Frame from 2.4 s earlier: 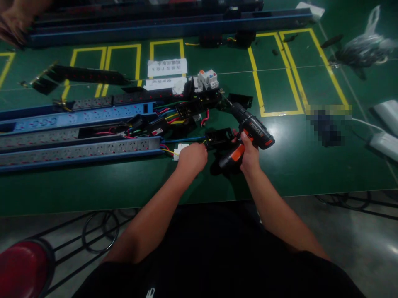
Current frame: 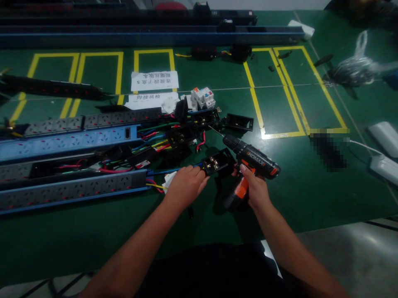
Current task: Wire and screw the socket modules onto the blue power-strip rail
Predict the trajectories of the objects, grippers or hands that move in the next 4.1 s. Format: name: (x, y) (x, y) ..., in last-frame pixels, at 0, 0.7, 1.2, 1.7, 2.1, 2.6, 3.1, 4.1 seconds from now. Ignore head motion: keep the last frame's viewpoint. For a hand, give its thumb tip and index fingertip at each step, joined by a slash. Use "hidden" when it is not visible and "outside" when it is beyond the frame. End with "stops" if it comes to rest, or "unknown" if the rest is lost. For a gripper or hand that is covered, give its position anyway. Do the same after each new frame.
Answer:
black and orange cordless drill: (251, 162) (251, 163) (251, 163) (248, 160) (249, 162) (305, 177) (314, 231) (327, 276)
small metal screw: hidden hidden hidden hidden hidden (253, 181) (252, 189) (251, 213)
left hand: (206, 178)/(201, 179) (204, 179)/(201, 181) (203, 178)/(202, 180) (203, 177)/(202, 180) (202, 177)/(200, 179) (205, 180)/(200, 181) (254, 183)/(261, 175) (246, 204)/(242, 196)
right hand: (240, 165)/(238, 164) (240, 165)/(240, 162) (240, 166)/(239, 164) (238, 164)/(237, 163) (239, 164)/(237, 163) (302, 186)/(279, 170) (314, 244)/(290, 217) (313, 292)/(300, 259)

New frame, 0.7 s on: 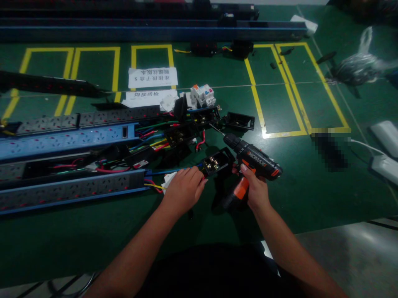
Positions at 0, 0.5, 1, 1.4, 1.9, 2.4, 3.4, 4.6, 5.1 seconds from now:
black and orange cordless drill: (252, 163) (252, 163) (249, 160) (250, 162) (308, 177) (316, 232) (329, 279) (313, 270) (311, 274)
small metal screw: hidden hidden hidden hidden (254, 182) (253, 190) (253, 216) (223, 209) (219, 209)
left hand: (204, 179)/(201, 181) (202, 178)/(202, 180) (203, 177)/(202, 180) (202, 177)/(200, 179) (205, 181)/(200, 181) (255, 183)/(262, 175) (247, 206)/(244, 198) (220, 199)/(223, 193) (215, 198)/(219, 195)
right hand: (241, 165)/(240, 162) (240, 166)/(239, 164) (239, 164)/(237, 163) (239, 164)/(238, 163) (305, 187)/(281, 170) (316, 246)/(291, 218) (315, 296)/(302, 262) (291, 284)/(283, 252) (289, 287)/(281, 253)

